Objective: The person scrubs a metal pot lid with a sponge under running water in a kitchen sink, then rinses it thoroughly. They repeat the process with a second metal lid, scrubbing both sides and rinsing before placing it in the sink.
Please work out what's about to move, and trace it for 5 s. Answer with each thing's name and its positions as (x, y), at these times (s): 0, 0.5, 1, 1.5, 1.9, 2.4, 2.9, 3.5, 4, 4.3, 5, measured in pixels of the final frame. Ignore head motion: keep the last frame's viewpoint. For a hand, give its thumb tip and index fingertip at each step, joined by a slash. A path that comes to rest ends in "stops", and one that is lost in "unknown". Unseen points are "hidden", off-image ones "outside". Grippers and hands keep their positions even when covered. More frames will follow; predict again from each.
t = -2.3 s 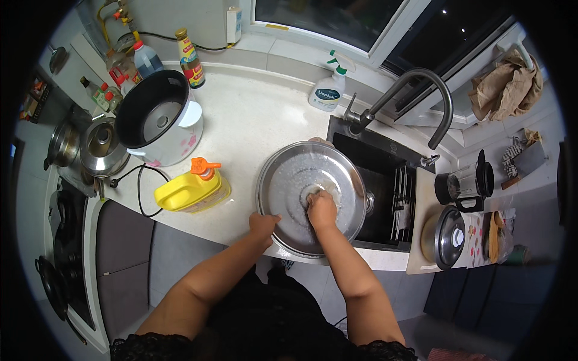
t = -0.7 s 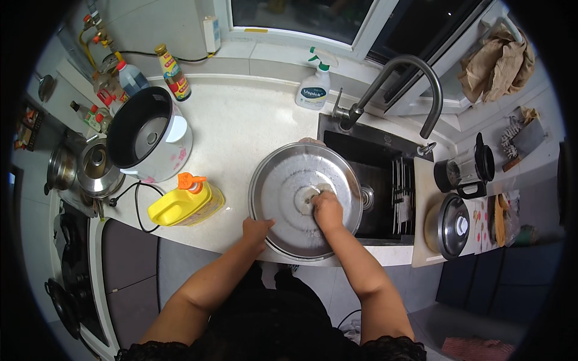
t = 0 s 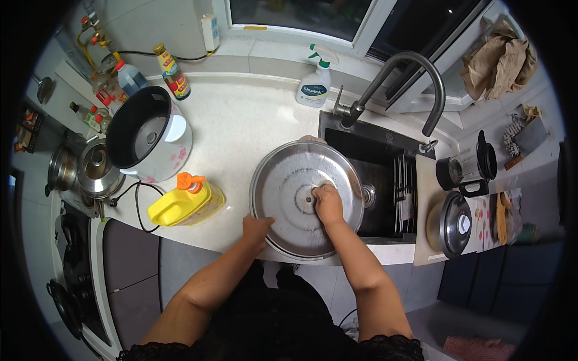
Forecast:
large stainless steel pot lid: (307, 199) (306, 199) (308, 200) (307, 200) (307, 200) (307, 201) (307, 200) (306, 200) (307, 201) (307, 202) (328, 215)
small gray scrubbing sponge: (315, 192) (318, 194) (311, 190) (307, 201) (316, 197) (317, 199) (322, 192) (332, 192) (293, 178) (279, 176) (311, 172)
left hand: (273, 217)/(268, 215) (272, 216)/(267, 209) (273, 216)/(267, 206) (273, 216)/(267, 208) (272, 216)/(268, 205) (272, 215)/(268, 205) (273, 215)/(268, 206) (272, 215)/(268, 206) (271, 214)/(265, 204) (271, 212)/(266, 202) (286, 214)/(286, 199)
right hand: (316, 198)/(312, 196) (315, 202)/(311, 200) (312, 194)/(310, 192) (314, 201)/(310, 198) (317, 202)/(312, 198) (317, 202)/(313, 201) (322, 197)/(319, 194) (335, 196)/(332, 192) (296, 182)/(293, 180) (282, 179)/(279, 178) (302, 175)/(304, 173)

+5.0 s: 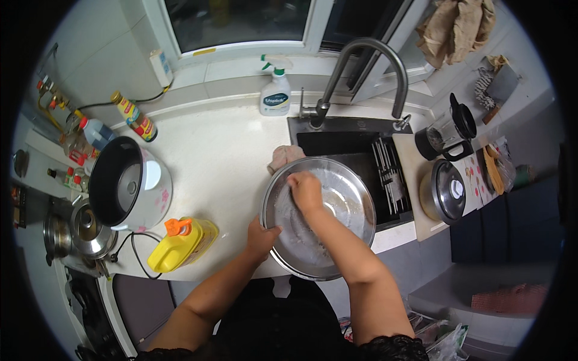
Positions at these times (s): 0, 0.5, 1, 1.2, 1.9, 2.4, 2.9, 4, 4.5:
large stainless steel pot lid: (319, 218) (354, 206) (337, 186) (331, 181) (323, 180) (326, 187) (331, 188) (343, 191) (343, 191)
small gray scrubbing sponge: (292, 181) (339, 171) (347, 174) (340, 186) (352, 184) (324, 199) (359, 171) (309, 178) (322, 153)
left hand: (278, 228)/(274, 214) (318, 219)/(311, 208) (312, 211)/(303, 203) (306, 208)/(298, 201) (302, 209)/(294, 203) (302, 217)/(296, 213) (305, 216)/(303, 213) (311, 218)/(311, 213) (312, 219)/(310, 214)
right hand: (284, 186)/(285, 184) (344, 168)/(341, 167) (346, 180)/(344, 180) (345, 188)/(342, 185) (349, 194)/(345, 190) (339, 210)/(328, 200) (350, 197)/(348, 180) (323, 191)/(316, 175) (329, 174)/(321, 157)

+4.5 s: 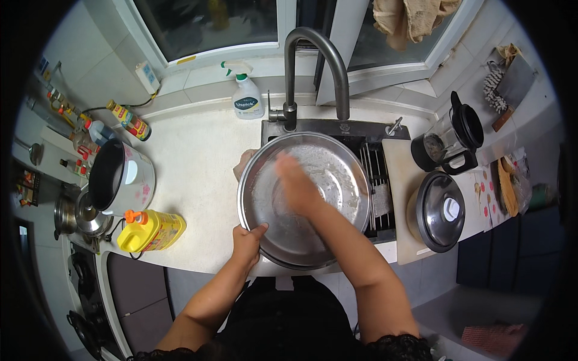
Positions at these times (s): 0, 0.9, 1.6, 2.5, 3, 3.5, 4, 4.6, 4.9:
large stainless steel pot lid: (304, 200) (308, 177) (302, 183) (303, 194) stops
small gray scrubbing sponge: (283, 159) (287, 214) (302, 201) (312, 193) (305, 198) (309, 191) (316, 188) (298, 194) (307, 189)
left hand: (264, 226)/(264, 221) (275, 206)/(274, 202) (271, 216)/(271, 213) (271, 223)/(272, 219) stops
right hand: (290, 182)/(282, 163) (306, 232)/(294, 216) (312, 201)/(310, 197) (312, 195)/(316, 196) (305, 201)/(309, 200) (313, 198)/(313, 196) (312, 197)/(312, 197) (304, 199)/(303, 195) (306, 196)/(309, 192)

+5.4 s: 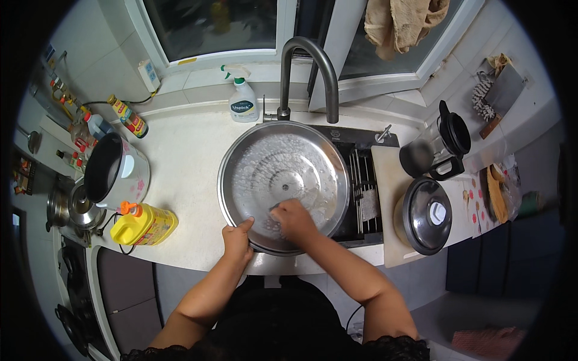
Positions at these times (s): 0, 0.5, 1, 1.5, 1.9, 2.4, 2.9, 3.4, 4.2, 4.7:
large stainless steel pot lid: (284, 187) (286, 191) (288, 192) (284, 197) (275, 190) (292, 190) (310, 198) (302, 184) (274, 199) (248, 196)
small gray scrubbing sponge: (275, 210) (291, 195) (281, 196) (326, 153) (338, 172) (347, 178) (356, 183) (365, 188) (331, 190) (312, 197)
left hand: (252, 218)/(252, 215) (253, 220)/(254, 217) (257, 223)/(257, 219) (249, 223)/(250, 219) (240, 219)/(239, 214) (249, 215)/(233, 191) (273, 232)/(280, 227) (276, 220)/(272, 218) (226, 209)/(243, 207) (205, 212)/(221, 208)
right hand: (284, 210)/(283, 207) (292, 199)/(295, 201) (283, 201)/(285, 201) (323, 168)/(320, 155) (333, 178)/(338, 165) (346, 198)/(346, 193) (370, 185)/(365, 185) (376, 175)/(367, 181) (342, 184)/(332, 175) (321, 193)/(315, 182)

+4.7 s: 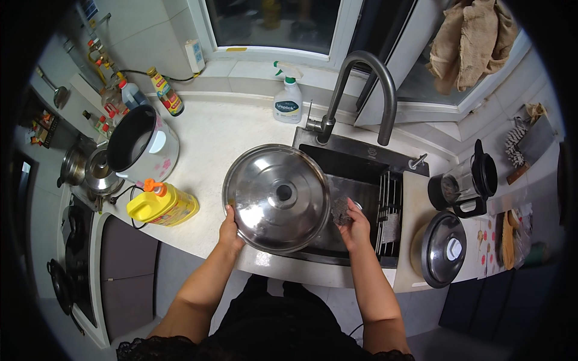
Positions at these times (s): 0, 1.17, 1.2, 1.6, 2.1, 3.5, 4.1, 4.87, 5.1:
large stainless steel pot lid: (276, 198) (326, 206) (325, 205) (326, 205) (328, 204) (317, 205) (321, 208) (296, 192) (309, 200)
small gray scrubbing sponge: (340, 211) (335, 152) (333, 152) (312, 156) (339, 139) hidden (319, 142) (353, 190) (353, 168)
left hand: (230, 205)/(247, 204) (289, 207)/(298, 212) (288, 208)/(296, 212) unknown
right hand: (350, 209)/(346, 197) (337, 161)/(331, 151) (330, 166)/(323, 156) (323, 164)/(314, 154) (337, 150)/(328, 138) (326, 187)/(316, 165) (336, 163)/(327, 143) (355, 193)/(356, 182) (353, 177)/(353, 166)

